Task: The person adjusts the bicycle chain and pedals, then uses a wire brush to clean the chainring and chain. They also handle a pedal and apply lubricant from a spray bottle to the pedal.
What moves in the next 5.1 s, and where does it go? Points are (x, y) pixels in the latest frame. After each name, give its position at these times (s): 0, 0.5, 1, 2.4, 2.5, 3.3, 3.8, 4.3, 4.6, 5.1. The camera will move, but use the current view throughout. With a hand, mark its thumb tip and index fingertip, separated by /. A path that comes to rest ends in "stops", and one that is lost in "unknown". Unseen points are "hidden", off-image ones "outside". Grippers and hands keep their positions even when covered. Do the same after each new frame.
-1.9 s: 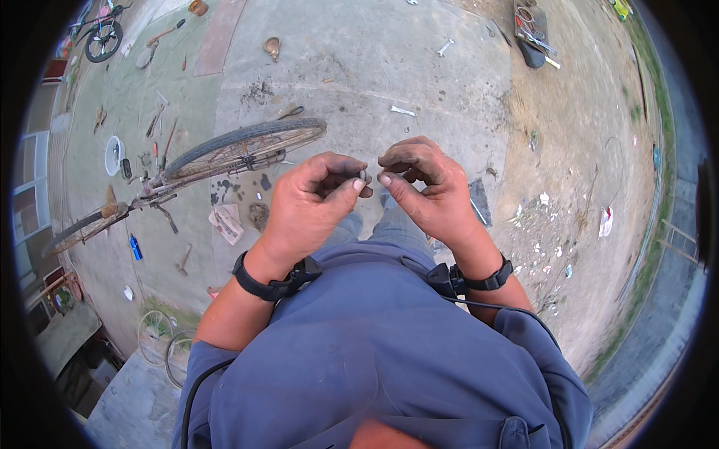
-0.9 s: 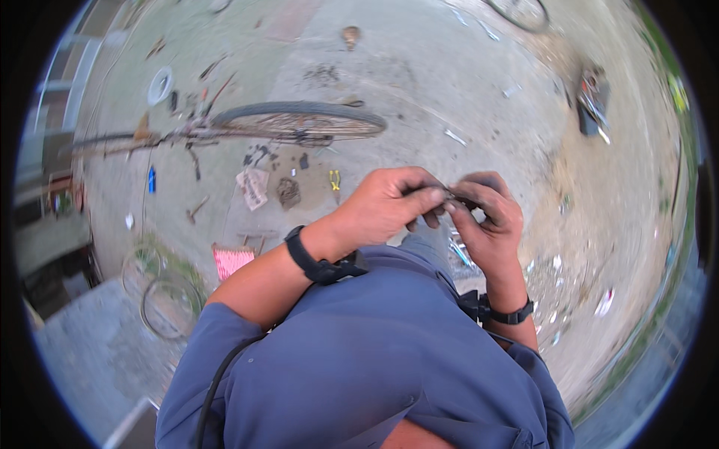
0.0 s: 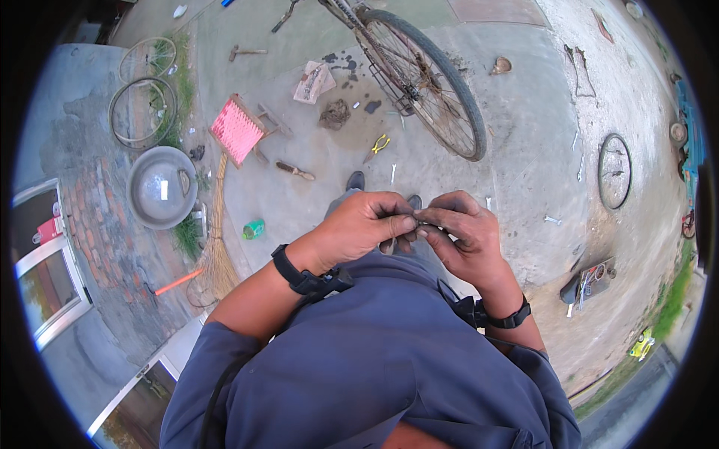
small metal screw: (417, 222) (296, 160) (253, 111) outside outside outside stops
left hand: (411, 219)/(415, 226) (285, 156)/(292, 165) (244, 104)/(256, 109) outside outside outside stops
right hand: (423, 231)/(416, 215) (299, 168)/(286, 147) (252, 110)/(246, 93) (328, 2)/outside stops

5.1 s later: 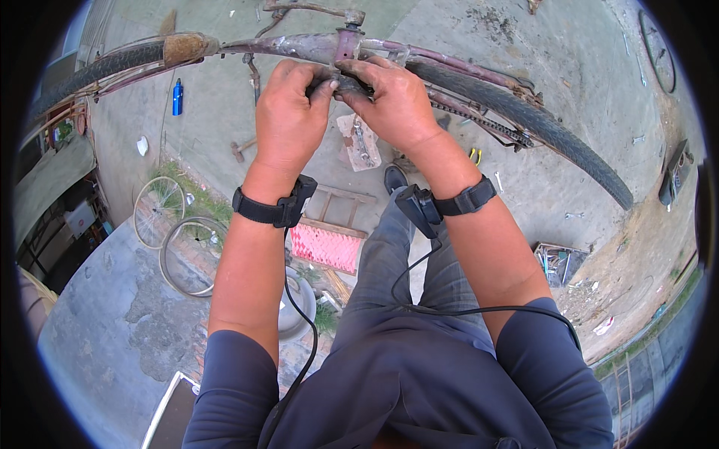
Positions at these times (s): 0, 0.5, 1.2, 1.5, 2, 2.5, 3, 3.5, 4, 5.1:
left hand: (327, 84)/(326, 74) (329, 84)/(328, 75) (329, 83)/(328, 75) (313, 89)/(312, 79) (311, 188)/(303, 177) (317, 244)/(311, 234) (340, 264)/(336, 255) (364, 267)/(357, 255) (337, 242)/(333, 229) (350, 166)/(352, 159)
right hand: (347, 92)/(344, 64) (348, 94)/(344, 64) (347, 94)/(344, 65) (345, 95)/(343, 64) (351, 91)/(349, 62) (447, 171)/(451, 143) (468, 239)/(473, 226) (518, 232)/(515, 229) (496, 219)/(495, 216) (425, 258)/(426, 258)

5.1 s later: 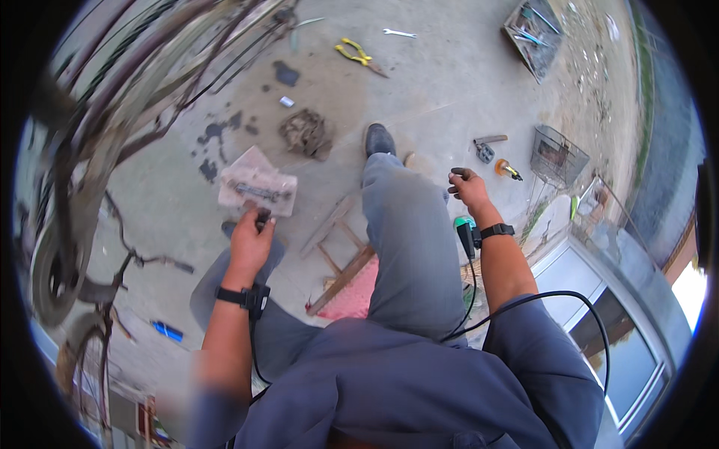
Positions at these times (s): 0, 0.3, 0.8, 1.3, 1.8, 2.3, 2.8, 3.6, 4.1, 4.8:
wooden-handled wire brush: (411, 161) (411, 161) (411, 161) (439, 161) (472, 162) (241, 378) (95, 304) (44, 268) (34, 280) (59, 275)
left hand: (271, 224)/(266, 216) (276, 202)/(271, 197) (267, 197)/(262, 193) (294, 212)/(284, 205) (314, 201)/(303, 195) (210, 371)/(221, 348) (124, 343)/(97, 329) unknown
right hand: (450, 178)/(452, 175) (439, 180)/(443, 179) (405, 180)/(411, 179) (395, 162)/(402, 158) (469, 132)/(485, 121) (294, 368)/(281, 394) (101, 296)/(47, 312) (51, 228)/(27, 194) (48, 227)/(27, 190) (50, 220)/(27, 187)

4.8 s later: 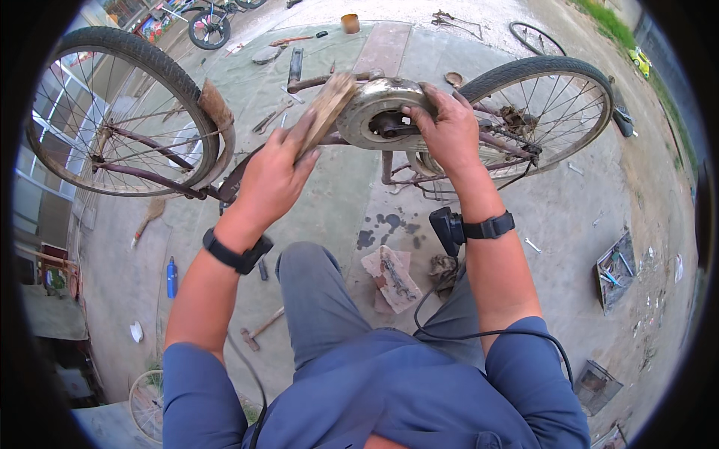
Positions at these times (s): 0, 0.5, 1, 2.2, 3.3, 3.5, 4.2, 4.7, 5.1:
wooden-handled wire brush: (321, 117) (319, 127) (327, 123) (364, 84) (393, 62) (324, 86) (387, 63) (381, 64) (372, 67)
left hand: (314, 152)/(313, 108) (324, 157)/(311, 120) (331, 158)/(317, 120) (338, 117)/(361, 76) (372, 83)/(397, 49) (317, 113)/(337, 70) (371, 81)/(385, 49) (363, 79)/(380, 52) (362, 92)/(369, 59)
right hand: (405, 110)/(422, 86) (412, 109)/(425, 88) (416, 109)/(429, 89) (402, 109)/(424, 100) (404, 110)/(428, 109) stops

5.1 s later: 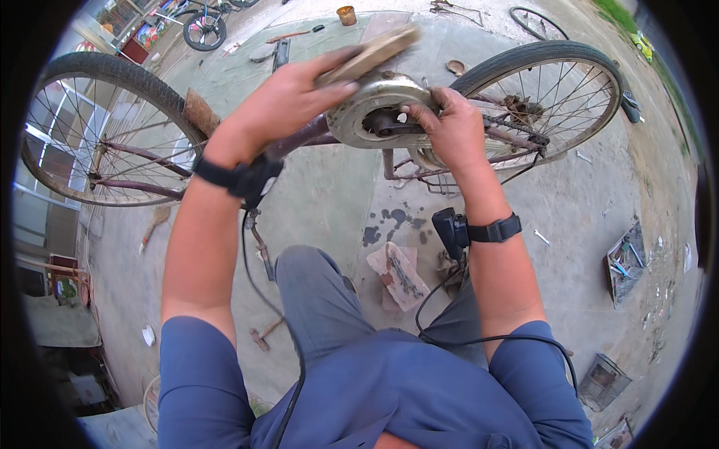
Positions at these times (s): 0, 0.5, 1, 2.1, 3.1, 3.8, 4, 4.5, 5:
wooden-handled wire brush: (362, 62) (340, 105) (367, 109) (494, 176) (408, 64) (452, 92) (431, 73) (558, 128) (454, 167)
left hand: (351, 90)/(357, 54) (341, 149)/(308, 110) (348, 150)/(333, 112) (452, 225)/(453, 177) (365, 106)/(358, 73) (366, 107)/(358, 74) (366, 106)/(356, 75) (365, 105)/(356, 73) (360, 103)/(349, 73)
right hand: (405, 108)/(424, 102) (409, 107)/(426, 100) (414, 106)/(430, 100) (486, 184)/(479, 172) (426, 84)/(435, 61) (456, 101)/(465, 82) (444, 100)/(456, 71) (560, 152)/(569, 132) (449, 189)/(471, 160)

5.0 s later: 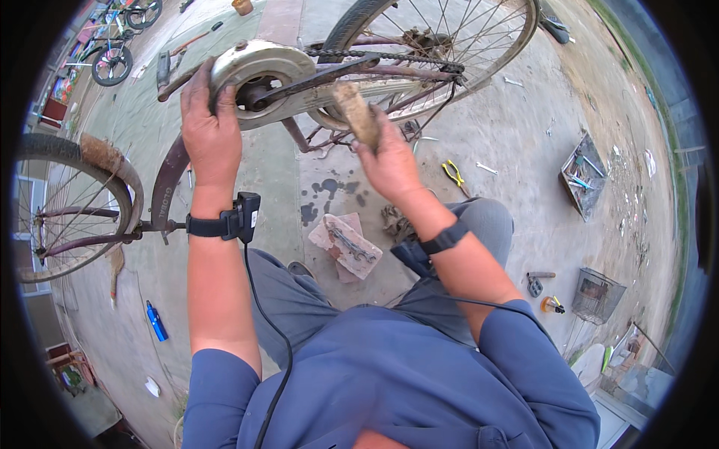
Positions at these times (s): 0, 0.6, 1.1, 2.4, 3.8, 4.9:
wooden-handled wire brush: (358, 118) (419, 109) (348, 112) (550, 93) hidden hidden
dark bicycle crank arm: (316, 81) (316, 81) (316, 81) (316, 81) (316, 81) (238, 69)
left hand: (231, 84)/(213, 59) (221, 87)/(204, 65) (216, 90)/(198, 68) (204, 139)/(178, 119) (291, 231)/(279, 213) (288, 257)/(281, 244)
right hand: (359, 142)/(375, 106) (405, 125)/(426, 105) (347, 133)/(373, 112) (553, 78)/(561, 74) (424, 104)/(425, 74) outside

